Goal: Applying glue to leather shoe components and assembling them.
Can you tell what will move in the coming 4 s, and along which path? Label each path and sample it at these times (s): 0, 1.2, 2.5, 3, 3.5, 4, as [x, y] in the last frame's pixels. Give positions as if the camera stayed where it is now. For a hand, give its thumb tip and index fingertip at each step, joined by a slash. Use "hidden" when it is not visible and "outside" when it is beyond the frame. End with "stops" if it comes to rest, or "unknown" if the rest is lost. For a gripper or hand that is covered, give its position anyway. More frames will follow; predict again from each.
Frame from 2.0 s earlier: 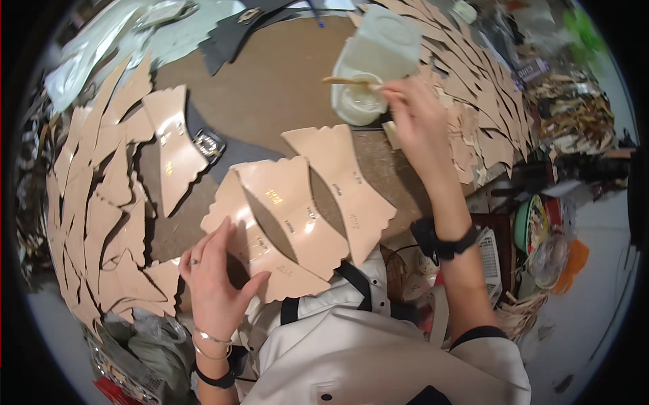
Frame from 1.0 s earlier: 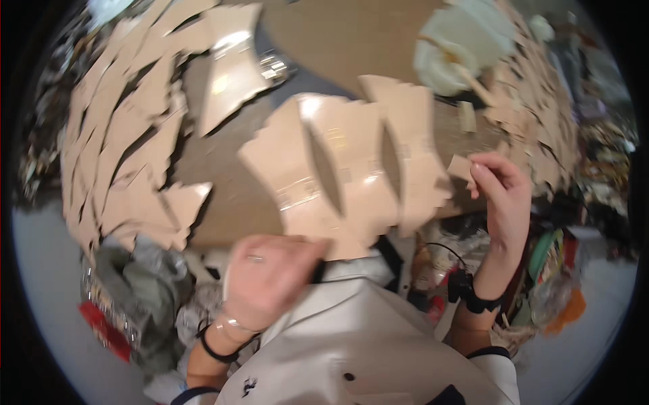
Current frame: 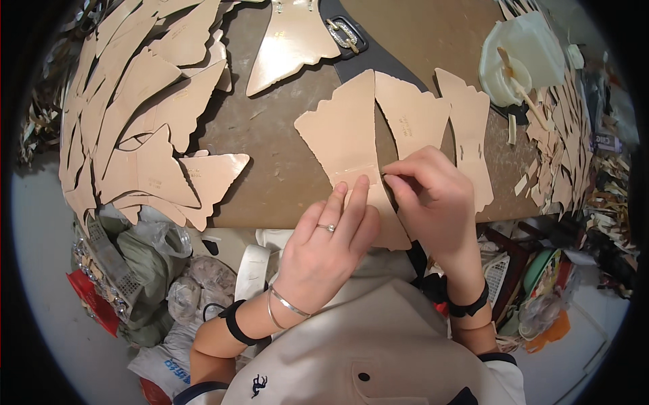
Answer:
small beige leather strip: hidden [536, 170] [414, 165] stops
left hand: [355, 226]/[361, 210] [415, 264]/[442, 247] [405, 214]/[412, 198] [389, 216]/[410, 192] [426, 230]/[449, 211] [433, 245]/[456, 232]
right hand: [399, 177]/[396, 170] [534, 172]/[537, 160] [433, 201]/[437, 171] [517, 191]/[520, 175] [527, 204]/[528, 196] [531, 207]/[537, 200]

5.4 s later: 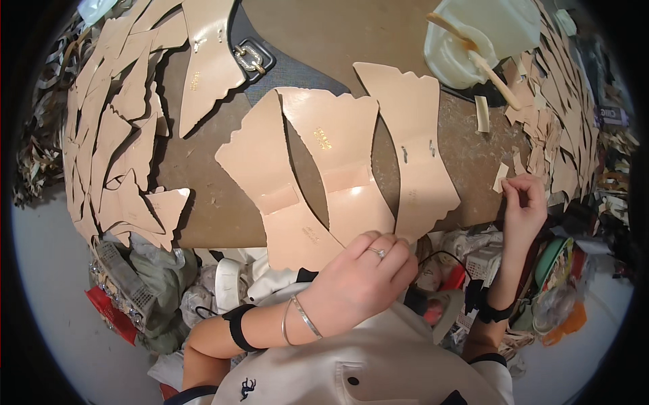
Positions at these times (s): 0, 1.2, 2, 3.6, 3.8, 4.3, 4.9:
small beige leather strip: [517, 185] [427, 164] [413, 153] [420, 150] stops
left hand: [387, 274]/[408, 254] [408, 248]/[421, 231] [406, 211]/[417, 187] [366, 108]/[352, 98] [370, 107]/[353, 97] [358, 105]/[360, 77] [347, 106]/[363, 62]
right hand: [507, 184]/[513, 182] [448, 164]/[451, 133] [443, 177]/[438, 154] [373, 206]/[366, 172] [378, 203]/[371, 176] [386, 188]/[378, 172] [312, 228]/[285, 199]

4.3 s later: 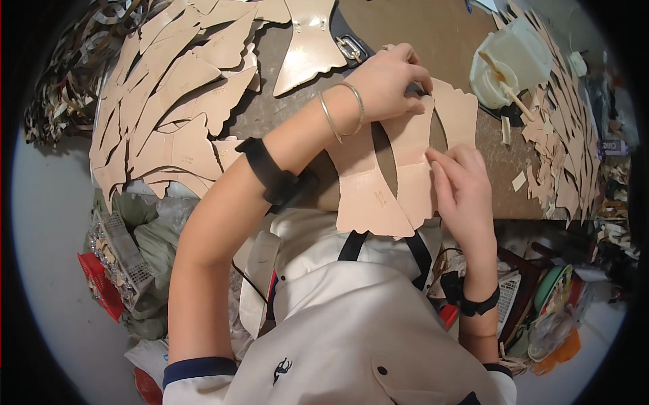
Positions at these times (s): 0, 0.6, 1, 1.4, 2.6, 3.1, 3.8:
beige scalloped leather upper: [357, 167] [357, 167] [357, 167] [357, 167] [182, 142] [167, 147] [167, 147]
beige scalloped leather upper: [412, 159] [412, 159] [412, 159] [412, 159] [191, 101] [185, 104] [185, 104]
beige scalloped leather upper: [459, 137] [459, 137] [459, 137] [465, 151] [207, 54] [203, 60] [203, 60]
beige scalloped leather upper: [310, 27] [310, 27] [310, 27] [310, 27] [310, 27] [317, 24] [339, 65]
black and beige buckled leather upper: [352, 49] [352, 49] [352, 49] [352, 49] [352, 49] [378, 11] outside
black and beige buckled leather upper: hidden hidden hidden hidden outside outside [374, 0]
left hand: [419, 107]/[423, 87] [408, 108]/[423, 76] [409, 108]/[422, 82] [378, 90]/[361, 71] [159, 88]/[167, 84] [318, 61]/[277, 28] [347, 102]/[324, 68]
right hand: [439, 170]/[433, 158] [374, 198]/[357, 168] [375, 198]/[357, 168] [474, 119]/[475, 89] [377, 45]/[377, 29] [379, 25]/[391, 12] outside

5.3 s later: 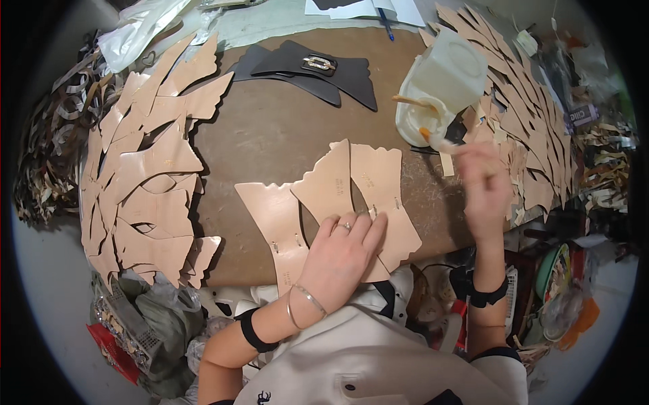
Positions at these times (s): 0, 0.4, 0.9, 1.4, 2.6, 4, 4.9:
wooden-handled glue brush: [448, 147] [483, 130] [417, 207] [442, 203] [363, 226] [352, 256] [318, 247]
beige scalloped leather upper: [284, 239] [284, 239] [284, 239] [284, 239] [265, 203] [285, 243] [285, 243]
black and beige buckled leather upper: [334, 206] [330, 193] [336, 223] stops
left hand: [368, 252]/[383, 218] [379, 237]/[387, 190] [374, 234]/[363, 161] [372, 235]/[363, 162] [338, 250]/[317, 179] [295, 270]/[261, 203] [295, 273]/[262, 207]
right hand: [462, 161]/[456, 154] [508, 127]/[492, 128] [446, 190]/[434, 194] [453, 198]/[449, 201] [384, 211]/[379, 214] [390, 239]/[378, 241] [325, 238]/[325, 240]

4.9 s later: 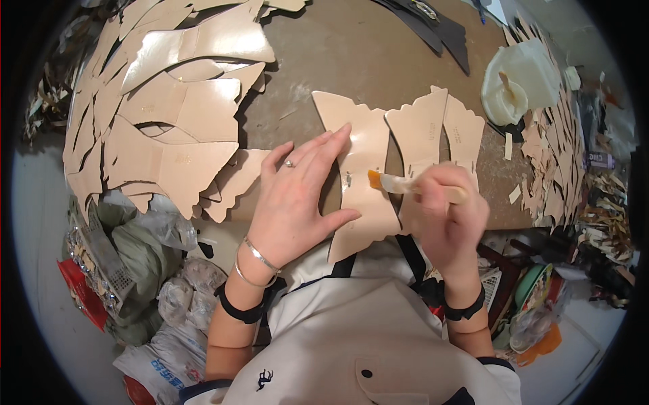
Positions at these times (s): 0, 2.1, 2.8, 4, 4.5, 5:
wooden-handled glue brush: [414, 187] [521, 124] stops
small beige leather strip: [514, 194] hidden [513, 191] [463, 168] stops
left hand: [352, 218]/[348, 126] [433, 230]/[445, 208] [430, 253]/[449, 242] [446, 213]/[450, 201] [447, 217]/[454, 196] [447, 217]/[455, 198]
right hand: [425, 179]/[427, 181] [506, 160]/[512, 144] [508, 200]/[520, 186] [480, 171]/[485, 149] [479, 193]/[489, 165] [483, 186]/[492, 161]

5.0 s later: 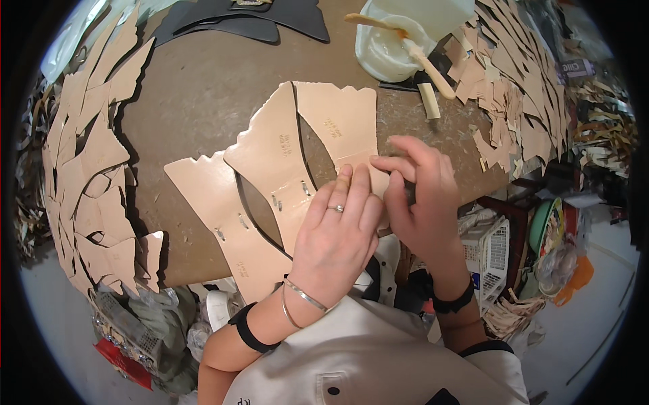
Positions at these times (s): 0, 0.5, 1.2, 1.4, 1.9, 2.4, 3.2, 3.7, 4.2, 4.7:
small beige leather strip: hidden [478, 147] [476, 143] [475, 146] [335, 185] [304, 193] [299, 194] [280, 197] [280, 197] hidden
small beige leather strip: hidden hidden hidden hidden hidden hidden hidden [475, 144] [488, 143] [256, 232]
left hand: [369, 223]/[367, 200] [348, 234]/[355, 206] [369, 285]/[391, 266] [364, 290]/[384, 270] [337, 286]/[350, 264] [310, 249]/[309, 233] [312, 241]/[310, 224] [275, 260]/[274, 233] [273, 288]/[285, 268] [271, 299]/[271, 285]
right hand: [399, 174]/[394, 141] [501, 168]/[507, 148] [498, 159]/[498, 147] [488, 157]/[491, 144] [358, 188]/[348, 164] [312, 184]/[300, 167] [357, 205]/[341, 183] [490, 157]/[495, 148] [489, 156]/[496, 152] [276, 223]/[265, 213]

